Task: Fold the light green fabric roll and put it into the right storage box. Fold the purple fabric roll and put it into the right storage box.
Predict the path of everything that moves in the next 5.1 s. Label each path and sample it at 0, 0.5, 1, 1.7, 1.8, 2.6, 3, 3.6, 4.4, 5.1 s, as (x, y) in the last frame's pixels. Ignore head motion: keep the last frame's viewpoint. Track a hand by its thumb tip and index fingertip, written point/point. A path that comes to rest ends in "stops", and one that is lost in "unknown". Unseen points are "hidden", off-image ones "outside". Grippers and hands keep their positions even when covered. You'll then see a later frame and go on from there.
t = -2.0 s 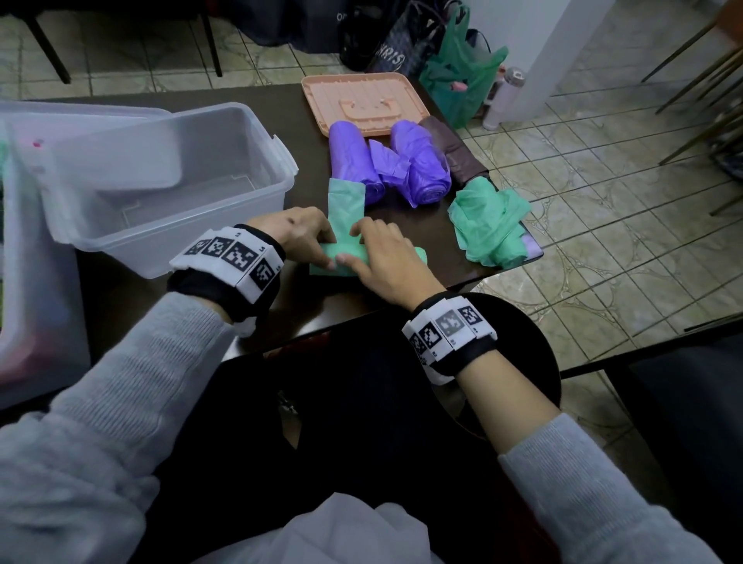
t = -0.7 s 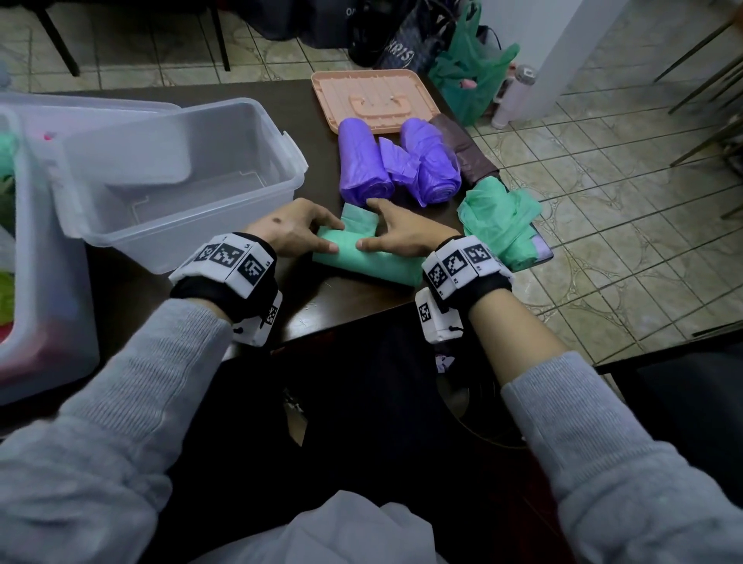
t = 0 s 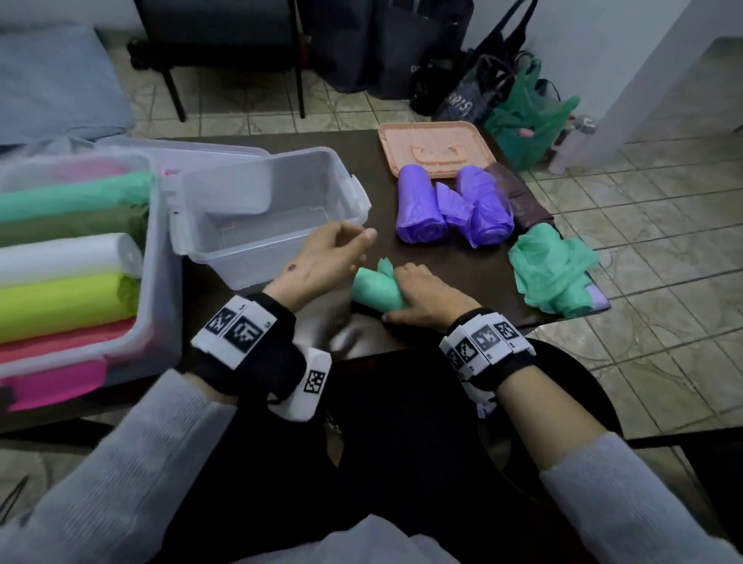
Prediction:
light green fabric roll: (385, 292) (338, 265) (264, 204) (254, 261) (253, 261) (264, 257) stops
purple fabric roll: (420, 205) (420, 205) (420, 205) (420, 205) (420, 205) (420, 205) (420, 205) (410, 206) (407, 226) (424, 271)
small clear plastic storage box: (269, 215) (273, 209) (280, 210) (286, 223) (285, 223) (270, 209) (269, 217) stops
left hand: (368, 230)/(365, 237) (211, 230)/(198, 251) (225, 279)/(209, 261) (233, 305)/(209, 275) (232, 304)/(210, 274) (218, 252)/(212, 244) (213, 243)/(200, 241) (380, 282)/(377, 273) (393, 319)/(382, 278) (397, 258)/(380, 269)
right hand: (379, 317)/(392, 280) (323, 288)/(333, 257) (258, 234)/(264, 196) (253, 268)/(242, 226) (252, 264)/(244, 230) (352, 188)/(342, 186) (349, 189)/(341, 188) (397, 190)/(398, 188) (405, 254)/(428, 216) (450, 310)/(434, 262)

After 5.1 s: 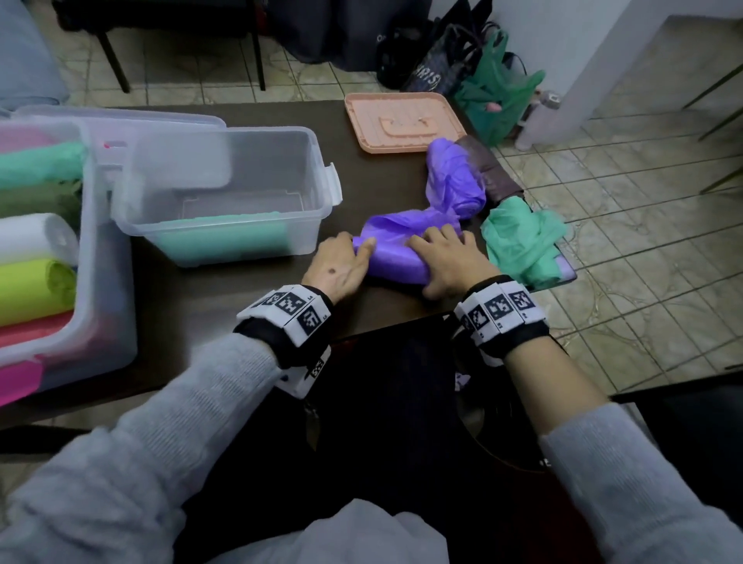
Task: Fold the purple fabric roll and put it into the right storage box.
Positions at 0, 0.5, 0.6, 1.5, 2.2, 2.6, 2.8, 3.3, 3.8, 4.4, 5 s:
purple fabric roll: (397, 248) (405, 277) (404, 284) (400, 282) (402, 281) (401, 284) (402, 284) (400, 273) (394, 262) (390, 251) (394, 266)
left hand: (369, 235)/(351, 248) (395, 252)/(365, 238) (396, 252)/(381, 247) (401, 223)/(397, 221) (395, 255)/(382, 218) (395, 254)/(381, 216) (398, 255)/(383, 216) (399, 235)/(393, 230) (379, 232)/(369, 246) (369, 277)/(385, 244) (369, 283)/(375, 244)
right hand: (424, 287)/(407, 239) (395, 318)/(386, 278) (398, 320)/(386, 281) (406, 321)/(385, 282) (408, 312)/(388, 268) (401, 313)/(385, 272) (401, 315)/(382, 266) (396, 291)/(397, 260) (391, 248)/(400, 261) (400, 230)/(405, 224) (389, 290)/(392, 270)

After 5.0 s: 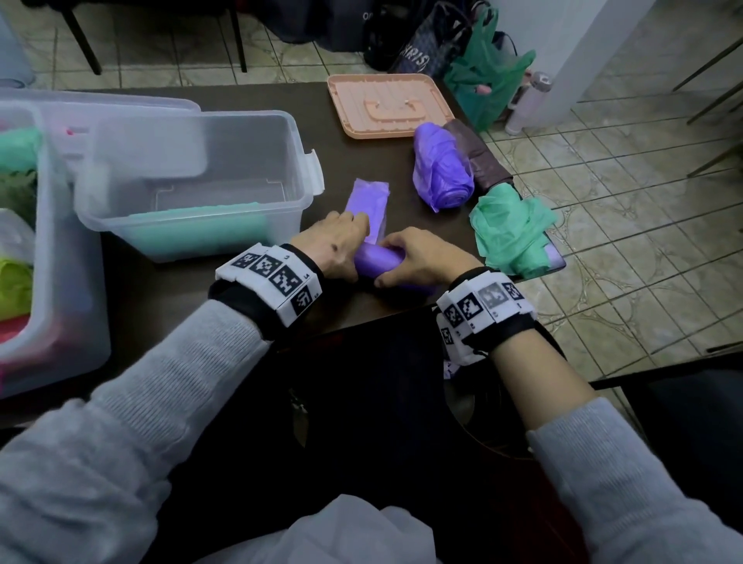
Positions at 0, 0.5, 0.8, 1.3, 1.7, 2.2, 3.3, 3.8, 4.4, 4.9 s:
purple fabric roll: (377, 259) (370, 250) (369, 247) (377, 249) (376, 255) (383, 260) (282, 248) (190, 188) (202, 186) (201, 191)
small clear plastic storage box: (195, 183) (195, 183) (195, 183) (195, 183) (195, 183) (195, 183) (209, 165) (225, 181) (219, 175) (209, 170)
left hand: (354, 276)/(360, 234) (363, 251)/(350, 226) (364, 238)/(354, 214) (366, 265)/(363, 233) (375, 250)/(369, 232) (353, 238)/(351, 226) (154, 233)/(142, 228) (170, 273)/(159, 255) (166, 261)/(150, 245) (161, 251)/(152, 234)
right hand: (375, 282)/(378, 261) (374, 258)/(383, 234) (373, 268)/(376, 229) (379, 271)/(377, 237) (369, 276)/(385, 249) (364, 257)/(377, 241) (255, 259)/(273, 247) (170, 196)/(183, 164) (238, 151)/(251, 156) (271, 137)/(255, 116)

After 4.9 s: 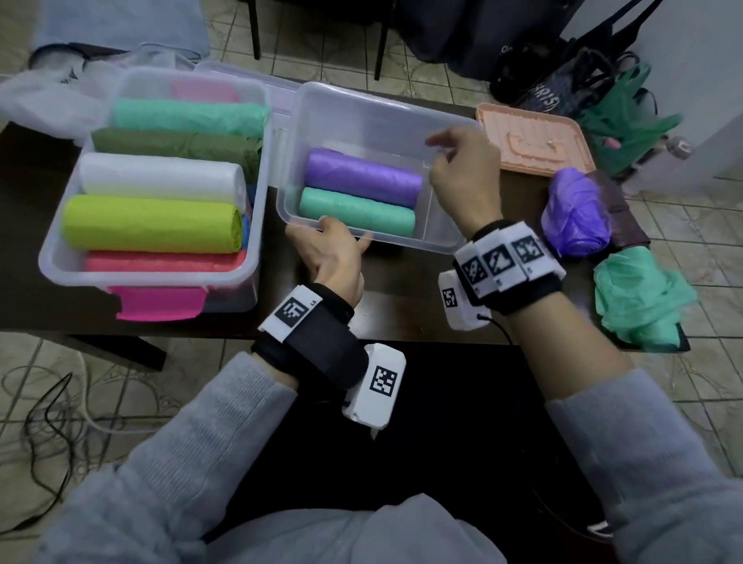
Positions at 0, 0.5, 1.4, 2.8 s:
light green fabric roll: (641, 295) (641, 295) (641, 295) (537, 283)
small clear plastic storage box: (377, 169) (382, 171) (387, 186) (423, 182)
left hand: (326, 229)/(318, 212) (334, 206)/(319, 201) (335, 207)/(301, 194) (485, 308)/(480, 258)
right hand: (449, 153)/(438, 131) (463, 172)/(454, 178) (461, 181)/(451, 190) (547, 271)/(566, 273)

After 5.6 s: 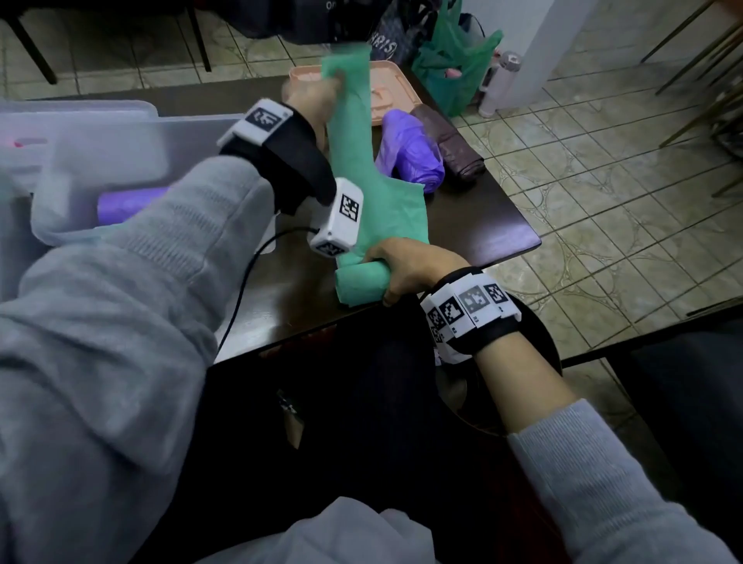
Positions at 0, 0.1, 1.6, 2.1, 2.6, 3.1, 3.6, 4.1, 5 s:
light green fabric roll: (377, 238) (377, 241) (360, 258) (356, 260) (352, 253) (356, 244) (356, 264) (358, 250) (353, 260)
right hand: (385, 306)/(360, 268) (385, 304)/(360, 267) (365, 313)/(349, 271) (361, 301)/(355, 260) (354, 264)/(357, 244) (355, 229)/(365, 233) (359, 285)/(352, 248) (358, 240)/(354, 235) (358, 263)/(348, 239)

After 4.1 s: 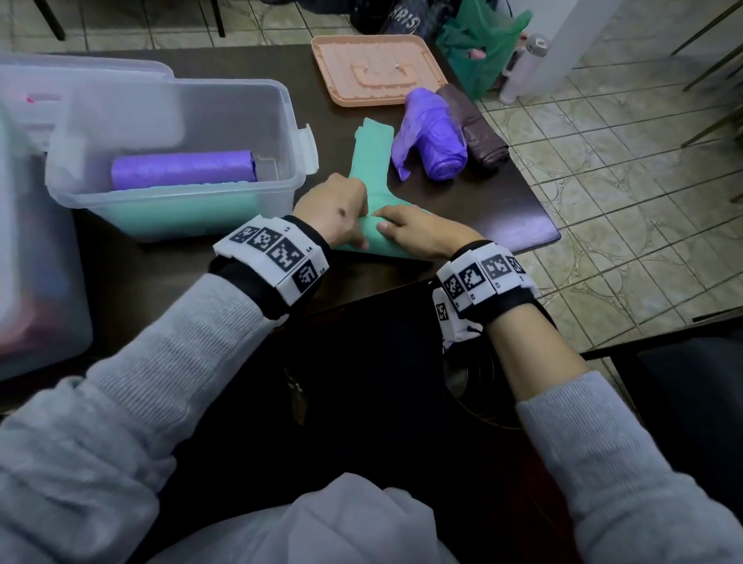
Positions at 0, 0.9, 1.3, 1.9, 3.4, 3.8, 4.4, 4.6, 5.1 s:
light green fabric roll: (376, 233) (370, 243) (378, 232) (372, 236) (381, 244) (356, 240) (296, 218) (226, 143) (139, 145)
small clear plastic storage box: (178, 157) (178, 157) (178, 157) (178, 157) (178, 157) (178, 157) (136, 157) (115, 161) (77, 159)
left hand: (368, 249)/(359, 214) (357, 249)/(352, 211) (351, 251)/(358, 206) (349, 254)/(352, 222) (344, 238)/(351, 210) (339, 239)/(327, 210) (142, 178)/(144, 188) (154, 209)/(144, 200) (168, 239)/(149, 213)
right hand: (377, 222)/(371, 217) (375, 246)/(366, 221) (377, 212)/(386, 203) (366, 257)/(376, 220) (360, 248)/(377, 211) (347, 265)/(360, 231) (280, 241)/(289, 200) (213, 164)/(227, 118) (136, 157)/(125, 107)

